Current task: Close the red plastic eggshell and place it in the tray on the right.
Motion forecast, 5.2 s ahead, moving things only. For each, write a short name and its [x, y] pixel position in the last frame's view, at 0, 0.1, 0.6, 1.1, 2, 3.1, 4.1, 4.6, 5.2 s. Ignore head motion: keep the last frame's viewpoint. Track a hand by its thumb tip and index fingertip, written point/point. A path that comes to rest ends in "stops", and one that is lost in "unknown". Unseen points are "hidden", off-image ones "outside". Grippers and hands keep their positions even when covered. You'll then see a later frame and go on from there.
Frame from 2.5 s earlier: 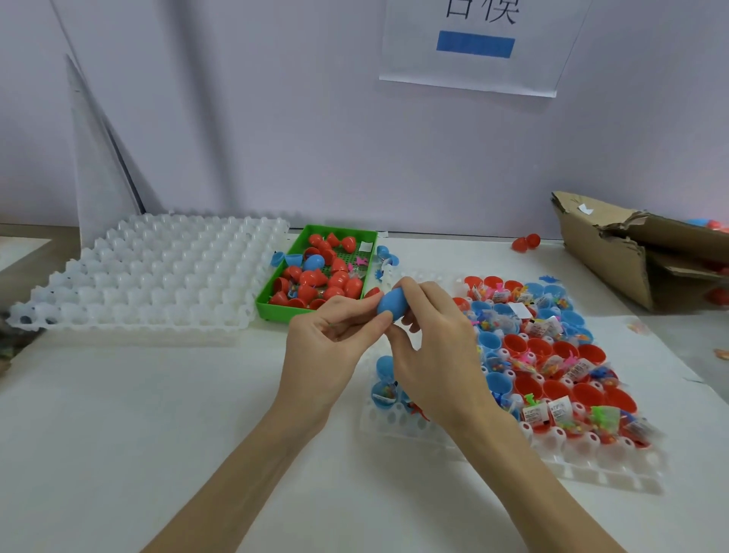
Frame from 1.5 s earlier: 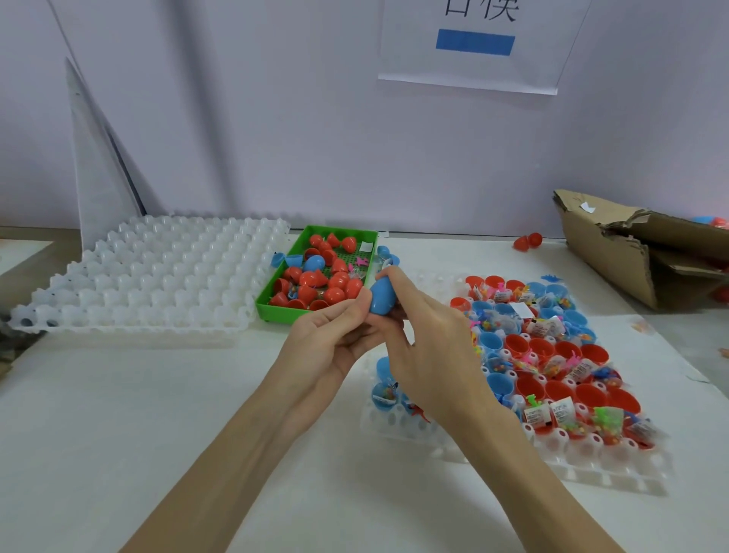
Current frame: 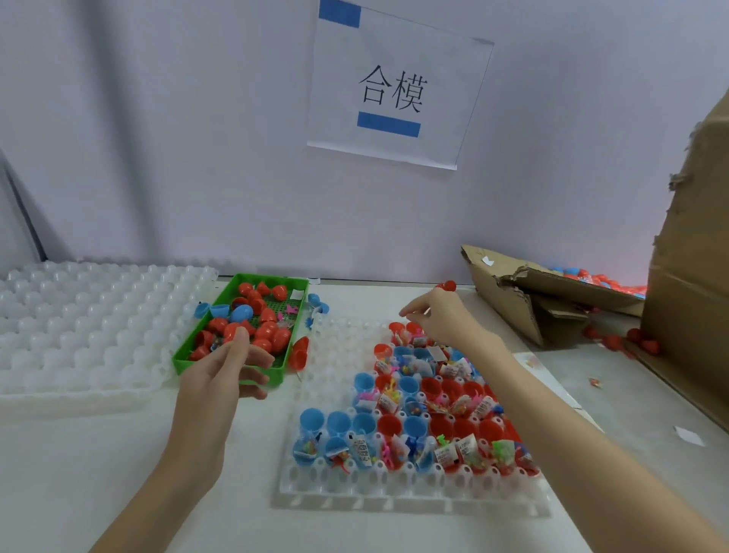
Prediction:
red plastic eggshell: [399, 332] [399, 332] [355, 322] [308, 367] [303, 367] [293, 365] [303, 353] [293, 349] [303, 361]
left hand: [242, 330]/[270, 360] [241, 330]/[269, 361] [319, 382]/[304, 350] [302, 362]/[300, 364] [298, 369]/[300, 352] [287, 367]/[292, 353] [301, 358]/[289, 336] [295, 356]/[286, 331] [308, 367]/[298, 338]
right hand: [412, 313]/[401, 311] [405, 318]/[397, 314] [367, 307]/[370, 312] [322, 345]/[323, 341] [309, 356]/[309, 338] [296, 362]/[297, 345] [318, 348]/[311, 337] [312, 361]/[301, 327] [300, 379]/[300, 351]

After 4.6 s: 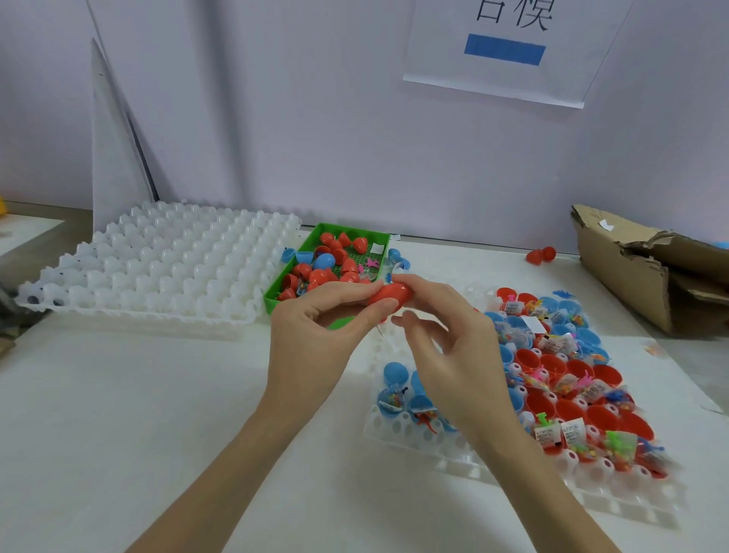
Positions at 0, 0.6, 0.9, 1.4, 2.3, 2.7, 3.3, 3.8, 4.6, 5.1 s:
red plastic eggshell: [390, 296] [395, 311] [398, 310] [399, 304] [426, 284] [690, 233] hidden hidden hidden hidden
red plastic eggshell: [473, 317] [473, 317] [473, 317] [473, 317] [473, 317] [473, 317] [471, 303] [395, 326] [390, 320] [398, 315]
left hand: [390, 305]/[382, 277] [400, 318]/[391, 287] [395, 309]/[393, 290] [382, 296]/[404, 297] [349, 273]/[352, 288] [308, 269]/[335, 296] [370, 298]/[368, 309] [387, 322]/[390, 310] [387, 310]/[387, 308] [399, 321]/[388, 323]
right hand: [404, 313]/[395, 276] [388, 330]/[390, 302] [386, 322]/[391, 290] [384, 315]/[398, 273] [423, 285]/[420, 272] [520, 258]/[515, 255] [471, 284]/[473, 286] [409, 298]/[414, 311] [412, 299]/[403, 292] [418, 294]/[406, 289]

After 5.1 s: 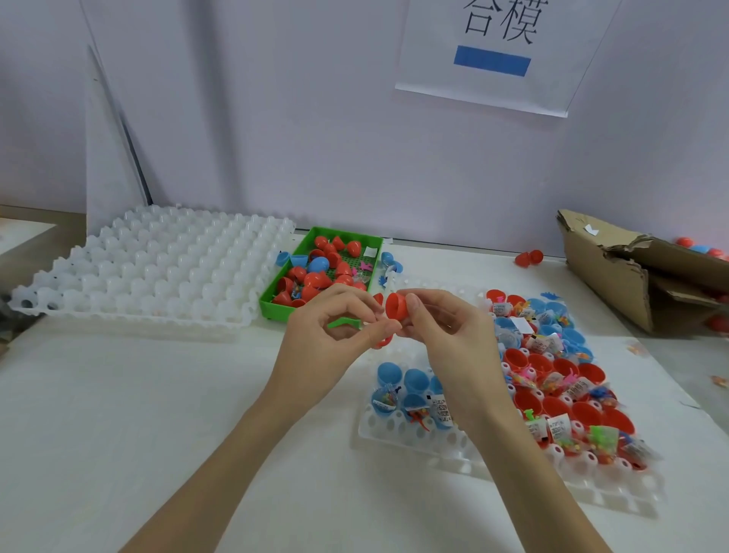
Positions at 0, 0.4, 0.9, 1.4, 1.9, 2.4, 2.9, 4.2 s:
red plastic eggshell: [391, 316] [384, 317] [399, 310] [383, 310] [383, 308] [382, 307] [390, 300] [385, 297]
left hand: [392, 322]/[382, 324] [389, 312]/[371, 300] [381, 316]/[386, 309] [373, 308]/[371, 299] [372, 312]/[378, 296] [369, 312]/[371, 295] [368, 310]/[379, 292] [375, 308]/[376, 282]
right hand: [410, 296]/[398, 291] [406, 294]/[396, 291] [421, 288]/[410, 280] [391, 308]/[376, 290] [384, 307]/[383, 287] [386, 306]/[388, 287] [388, 302]/[392, 285] [395, 299]/[391, 281]

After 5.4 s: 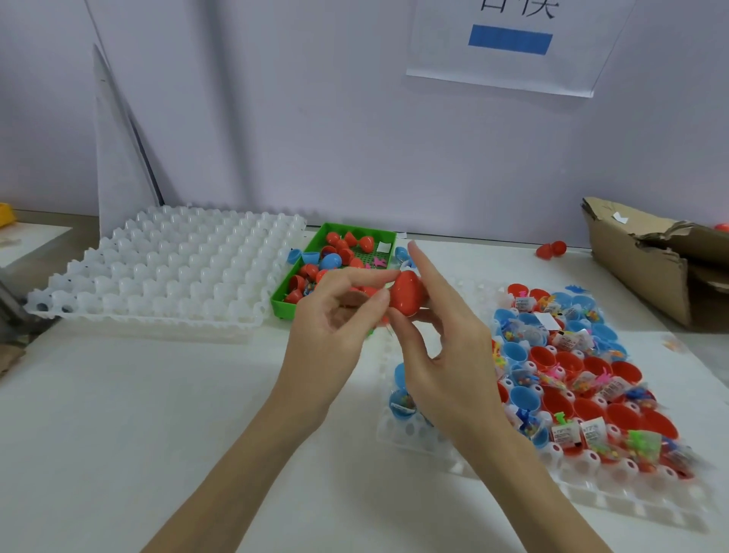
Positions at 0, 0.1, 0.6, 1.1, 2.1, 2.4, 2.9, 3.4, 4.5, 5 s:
red plastic eggshell: [407, 293] [402, 295] [393, 300] [399, 307] [404, 297] [612, 175] [670, 220] hidden hidden hidden
red plastic eggshell with pink toy: [519, 295] [519, 295] [519, 295] [519, 295] [519, 295] [519, 295] [519, 295] [519, 295] [412, 317] [386, 306]
left hand: [384, 291]/[398, 273] [375, 288]/[393, 272] [380, 298]/[414, 277] [386, 299]/[420, 288] [393, 291]/[402, 249] [341, 271]/[377, 296] [350, 281]/[383, 316] [348, 279]/[381, 317] [428, 336]/[425, 300] [366, 292]/[383, 291]
right hand: [394, 311]/[412, 249] [387, 310]/[395, 257] [390, 304]/[376, 275] [412, 293]/[379, 285] [420, 285]/[378, 288] [612, 190]/[563, 167] [545, 251]/[518, 257] [525, 268]/[517, 265] [427, 299]/[430, 309] [456, 332]/[461, 329]

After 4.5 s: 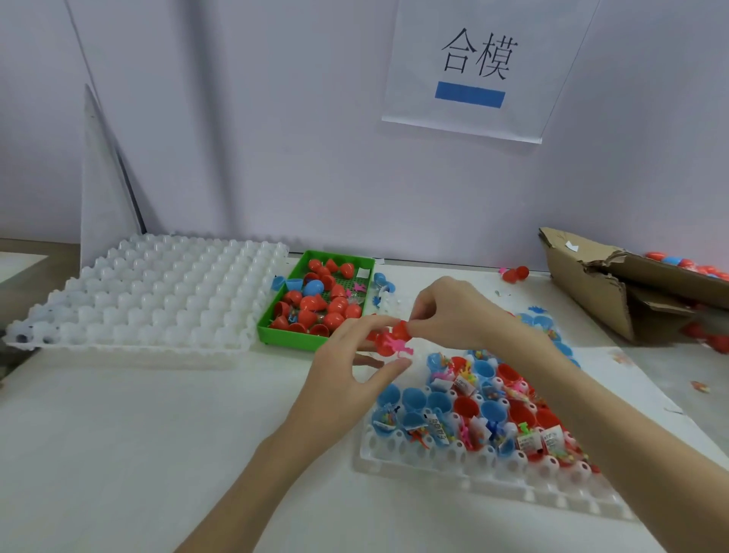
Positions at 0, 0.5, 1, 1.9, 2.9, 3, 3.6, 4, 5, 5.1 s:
red plastic eggshell with pink toy: [391, 339] [367, 329] [371, 335] [383, 339] [377, 337] [367, 333] stops
left hand: [406, 356]/[402, 323] [349, 318]/[364, 316] [352, 320]/[375, 322] [363, 316]/[379, 322] [364, 328]/[367, 329] [353, 323]/[357, 327] [355, 314]/[364, 330] [358, 313]/[367, 330] [357, 321]/[363, 326] [358, 322]/[364, 327]
right hand: [404, 323]/[407, 331] [431, 352]/[436, 349] [381, 313]/[384, 308] [388, 338]/[386, 330] [430, 310]/[411, 298] [474, 312]/[465, 296] [500, 327]/[511, 338] [513, 327]/[521, 334] [464, 335]/[463, 329] [465, 332]/[464, 328]

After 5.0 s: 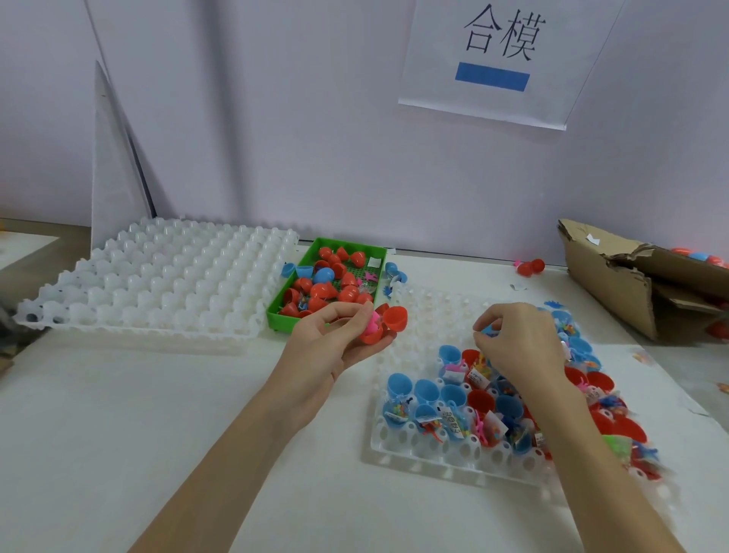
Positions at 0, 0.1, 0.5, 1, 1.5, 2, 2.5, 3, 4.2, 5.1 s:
red plastic eggshell with pink toy: [383, 324] [384, 324] [393, 326] [397, 333] [396, 337] [393, 342] [385, 332] [387, 337] [399, 318] [400, 315]
small white paper slip: hidden hidden [447, 299] [399, 318] [392, 327] [392, 334] hidden hidden hidden hidden
left hand: [371, 309]/[376, 315] [372, 310]/[377, 315] [377, 319]/[382, 311] [379, 322]/[389, 314] [383, 322]/[396, 317] [385, 318]/[397, 322] [370, 310]/[377, 321] [371, 313]/[388, 324] [393, 329]/[385, 306] [395, 326]/[393, 294]
right hand: [479, 327]/[478, 322] [480, 325]/[479, 320] [447, 295]/[447, 286] [414, 313]/[410, 306] [407, 322]/[392, 318] [404, 318]/[389, 309] [410, 321]/[393, 316] [390, 326]/[387, 310] [405, 320]/[396, 303] [412, 321]/[404, 299]

